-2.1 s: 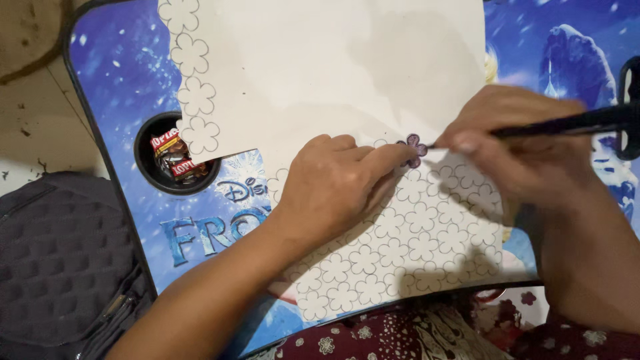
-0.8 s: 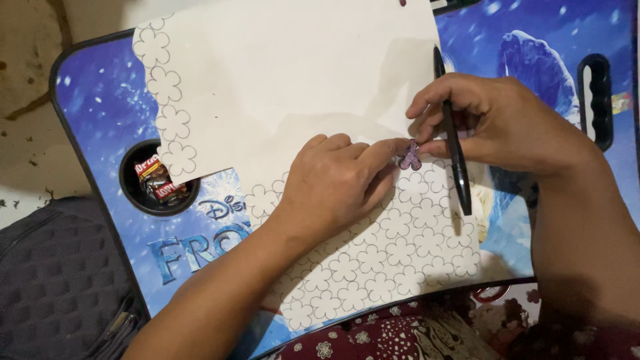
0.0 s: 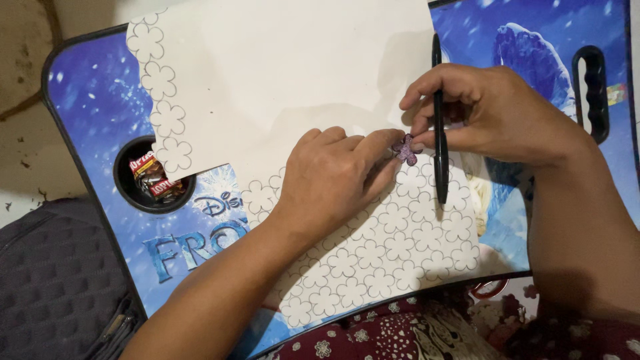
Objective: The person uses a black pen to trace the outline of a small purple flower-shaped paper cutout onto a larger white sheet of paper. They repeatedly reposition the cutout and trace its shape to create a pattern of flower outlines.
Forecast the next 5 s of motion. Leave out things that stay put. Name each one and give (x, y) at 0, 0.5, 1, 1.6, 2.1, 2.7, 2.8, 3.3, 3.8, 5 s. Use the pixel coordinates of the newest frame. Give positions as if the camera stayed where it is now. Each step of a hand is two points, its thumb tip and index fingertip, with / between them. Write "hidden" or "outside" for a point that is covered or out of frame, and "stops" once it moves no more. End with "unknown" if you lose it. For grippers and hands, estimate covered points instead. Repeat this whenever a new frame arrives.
black pen: (439, 120) (438, 118) (437, 120) (550, 53) (474, 123) (473, 105) (479, 105) (489, 108) (496, 103) (485, 123)
left hand: (397, 162)/(391, 145) (401, 169)/(391, 143) (399, 165)/(391, 145) (408, 189)/(393, 156) (385, 199)/(393, 164) (412, 204)/(390, 162) (413, 203)/(391, 161) (412, 199)/(391, 158) (410, 191)/(391, 155) (399, 189)/(393, 157)
right hand: (418, 143)/(408, 108) (416, 145)/(406, 110) (415, 143)/(407, 110) (476, 69)/(452, 77) (411, 164)/(400, 150) (409, 153)/(405, 141) (413, 152)/(409, 140) (408, 145)/(402, 133) (416, 141)/(415, 128) (427, 161)/(428, 143)

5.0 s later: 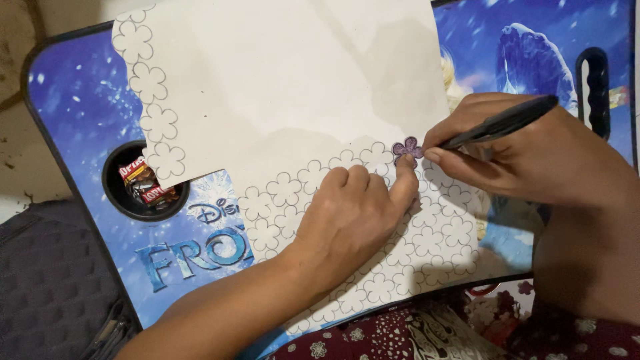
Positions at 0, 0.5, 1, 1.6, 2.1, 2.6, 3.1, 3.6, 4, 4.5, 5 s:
black pen: (492, 128) (490, 131) (535, 162) (514, 192) (525, 195) (536, 175) (553, 176) (526, 179) (522, 173) (514, 169) (515, 171)
purple flower cutout: (407, 151) (407, 151) (404, 154) (404, 157) (405, 156) (406, 158) (407, 159) (447, 146) stops
left hand: (403, 196)/(396, 162) (382, 185)/(395, 161) (385, 176)/(393, 159) (383, 178)/(387, 160) (389, 176)/(388, 161) (389, 174)/(390, 162) (397, 177)/(398, 162) (437, 159)/(431, 141) (423, 164)/(440, 129) (417, 162)/(437, 131) (425, 158)/(437, 133)
right hand: (432, 167)/(432, 148) (430, 168)/(430, 150) (450, 174)/(440, 164) (427, 183)/(421, 174) (433, 178)/(430, 173) (444, 164)/(441, 160) (486, 153)/(480, 144) (476, 146)/(479, 121) (459, 146)/(473, 118) (458, 141)/(473, 115) (457, 141)/(471, 116)

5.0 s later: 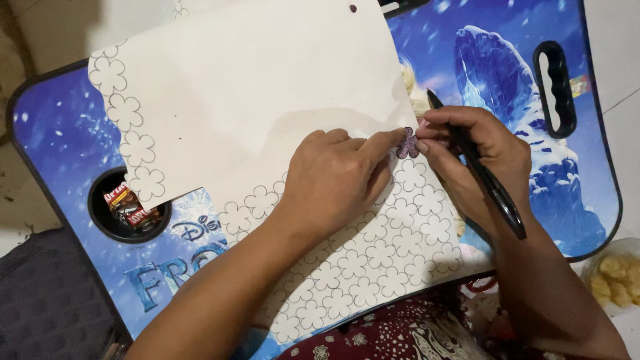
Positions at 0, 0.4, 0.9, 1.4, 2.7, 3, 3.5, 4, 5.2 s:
black pen: (477, 165) (475, 165) (534, 127) (489, 145) (504, 131) (509, 134) (519, 135) (516, 147) (506, 163)
left hand: (389, 160)/(398, 135) (401, 152)/(400, 138) (411, 184)/(400, 149) (387, 201)/(380, 195) (379, 194)/(398, 151) (382, 186)/(399, 148) (407, 186)/(398, 147) (385, 180)/(394, 154) (398, 166)/(391, 152)
right hand: (421, 140)/(430, 116) (420, 141)/(429, 117) (455, 134)/(440, 130) (408, 152)/(404, 152) (419, 130)/(416, 131) (424, 123)/(419, 122) (432, 127)/(428, 130) (432, 139)/(430, 141) (421, 157)/(418, 156)

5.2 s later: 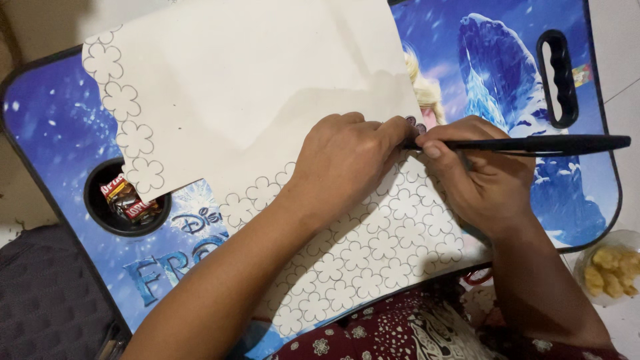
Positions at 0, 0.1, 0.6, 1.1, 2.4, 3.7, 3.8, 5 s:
black pen: (516, 145) (515, 148) (523, 140) (560, 134) (266, 164) (222, 181) (225, 184) (233, 182)
purple flower cutout: (412, 130) (412, 130) (413, 128) (416, 135) (176, 194) (174, 184) (164, 187) (191, 188)
left hand: (406, 152)/(398, 137) (405, 152)/(399, 137) (409, 148)/(394, 139) (421, 153)/(413, 125) (159, 205)/(150, 198) (140, 187)/(109, 180) (147, 195)/(112, 187) (163, 205)/(128, 195)
right hand: (429, 142)/(426, 140) (429, 143)/(424, 141) (436, 138)/(434, 138) (501, 109)/(492, 102) (269, 168)/(248, 157) (190, 168)/(180, 153) (201, 180)/(184, 157) (215, 185)/(193, 163)

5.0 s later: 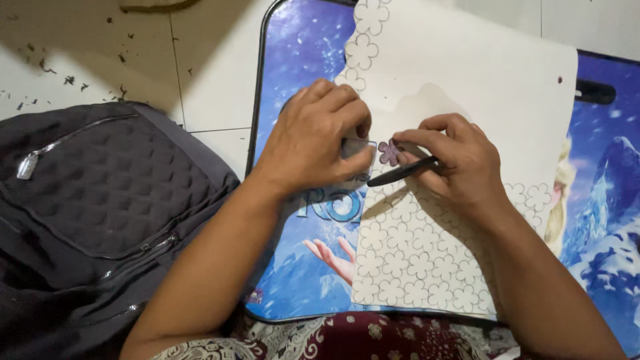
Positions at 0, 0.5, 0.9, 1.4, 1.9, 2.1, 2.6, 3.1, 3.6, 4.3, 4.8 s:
black pen: (422, 165) (419, 165) (417, 165) (417, 165) (418, 166) (420, 163) (422, 159) (419, 160) (422, 158) (421, 160) (503, 136)
purple flower cutout: (390, 152) (389, 150) (388, 146) (386, 146) (386, 145) (389, 140) (390, 138) (390, 138) (391, 137) (395, 138) (390, 142)
left hand: (371, 153)/(356, 132) (362, 146)/(353, 128) (377, 155)/(360, 123) (374, 158)/(357, 125) (369, 146)/(355, 124) (378, 145)/(360, 120) (380, 146)/(359, 117) (377, 142)/(360, 117) (381, 144)/(361, 118) (381, 150)/(385, 137) (368, 190)/(388, 157)
right hand: (400, 160)/(401, 135) (399, 157)/(399, 136) (398, 154)/(397, 133) (397, 153)/(396, 132) (396, 153)/(398, 131) (399, 153)/(399, 129) (400, 146)/(399, 123) (400, 146)/(399, 123) (403, 145)/(401, 123) (405, 148)/(405, 127) (453, 139)/(446, 128)

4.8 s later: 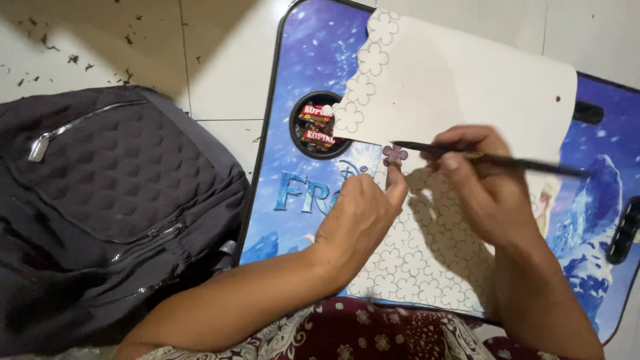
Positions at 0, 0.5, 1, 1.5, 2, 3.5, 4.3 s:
black pen: (492, 160) (455, 171) (456, 169) (452, 157) (448, 150) (466, 149) (468, 160)
left hand: (371, 196)/(390, 167) (372, 203)/(380, 182) (375, 204)/(371, 205) (368, 203)/(372, 200) (368, 204)/(370, 205) (394, 206)/(385, 163) (378, 165)/(385, 159)
right hand: (450, 159)/(444, 148) (412, 164)/(414, 161) (403, 164)/(404, 161) (399, 154)/(402, 151) (396, 144)/(397, 142) (414, 139)/(433, 126) (417, 154)/(418, 155)

